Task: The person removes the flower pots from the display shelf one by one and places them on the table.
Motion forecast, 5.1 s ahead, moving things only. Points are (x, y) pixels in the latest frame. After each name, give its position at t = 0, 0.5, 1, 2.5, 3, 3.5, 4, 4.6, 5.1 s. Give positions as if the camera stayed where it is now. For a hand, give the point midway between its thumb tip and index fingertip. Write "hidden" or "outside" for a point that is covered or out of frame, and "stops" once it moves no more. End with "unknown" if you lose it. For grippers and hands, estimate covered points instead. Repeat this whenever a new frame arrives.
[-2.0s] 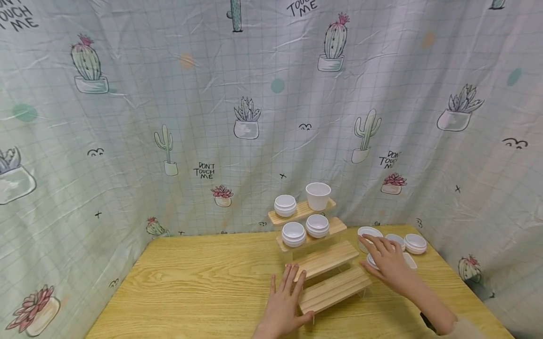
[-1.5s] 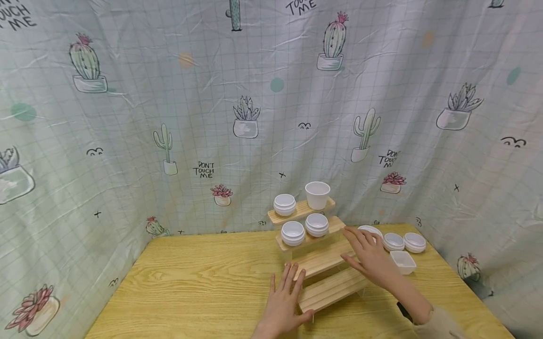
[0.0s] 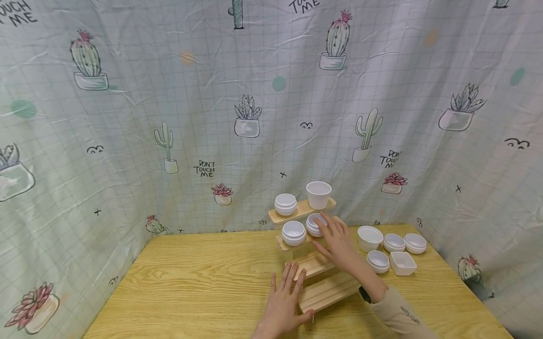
small round white ribbed pot: (317, 224) (317, 224) (317, 225) (321, 227) (325, 232) (330, 237) (338, 243) (354, 248) (368, 252)
right hand: (312, 232) (309, 227) (308, 226) (311, 229) (314, 233) (318, 237) (328, 244) (342, 249) (355, 252)

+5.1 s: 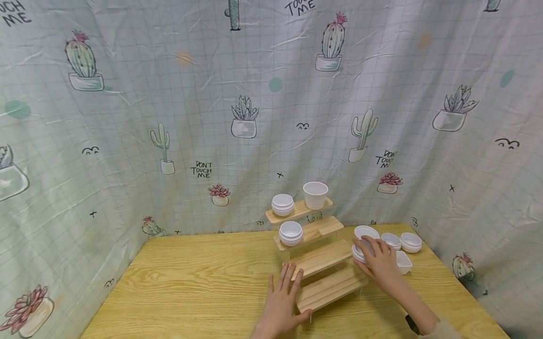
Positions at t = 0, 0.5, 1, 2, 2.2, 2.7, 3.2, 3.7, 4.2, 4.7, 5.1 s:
small round white ribbed pot: (364, 251) (377, 254) (390, 253) (413, 255) (417, 255) (424, 257) (427, 259) (424, 262) stops
right hand: (352, 251) (366, 255) (378, 253) (402, 255) (406, 254) (413, 255) (415, 257) (415, 260) stops

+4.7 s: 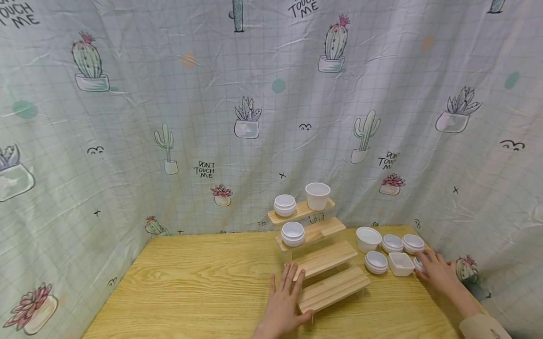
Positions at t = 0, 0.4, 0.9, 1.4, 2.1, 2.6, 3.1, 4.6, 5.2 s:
right hand: (416, 263) (417, 264) (418, 266) (416, 269) (400, 269) (382, 266) (361, 260) (305, 242) (288, 239)

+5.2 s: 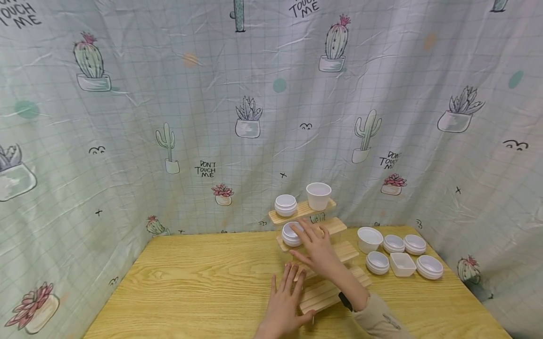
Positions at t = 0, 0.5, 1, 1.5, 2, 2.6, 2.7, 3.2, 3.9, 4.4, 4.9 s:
small round white ribbed pot: (294, 234) (294, 234) (293, 234) (293, 233) (294, 235) (297, 238) (298, 239) (304, 244) (317, 251) (328, 257) (339, 264)
right hand: (288, 239) (285, 238) (286, 236) (286, 236) (286, 236) (289, 241) (290, 243) (295, 246) (308, 254) (319, 260) (330, 266)

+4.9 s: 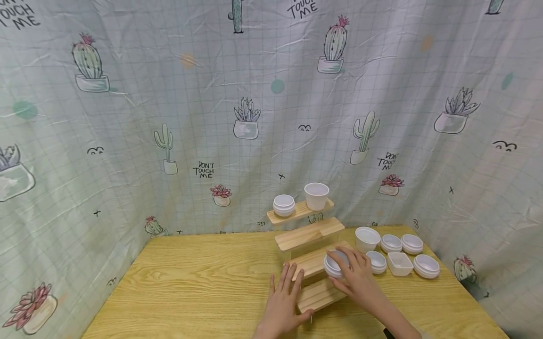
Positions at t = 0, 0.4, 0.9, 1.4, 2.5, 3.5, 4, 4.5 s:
small round white ribbed pot: (337, 264) (347, 269) (363, 274) (378, 278) (384, 283) stops
right hand: (328, 266) (337, 271) (352, 276) (368, 278) (374, 283) stops

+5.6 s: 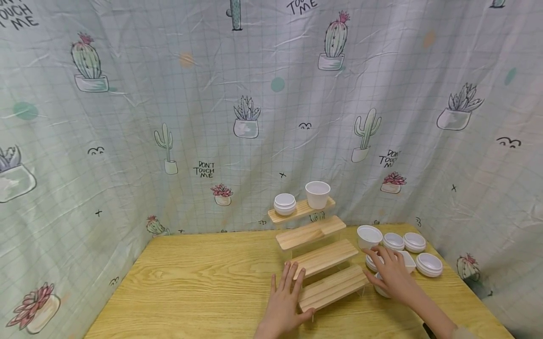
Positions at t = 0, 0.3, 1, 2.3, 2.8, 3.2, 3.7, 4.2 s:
right hand: (361, 262) (355, 251) (334, 224) (310, 192) (306, 190) (304, 190) (305, 193) (307, 197)

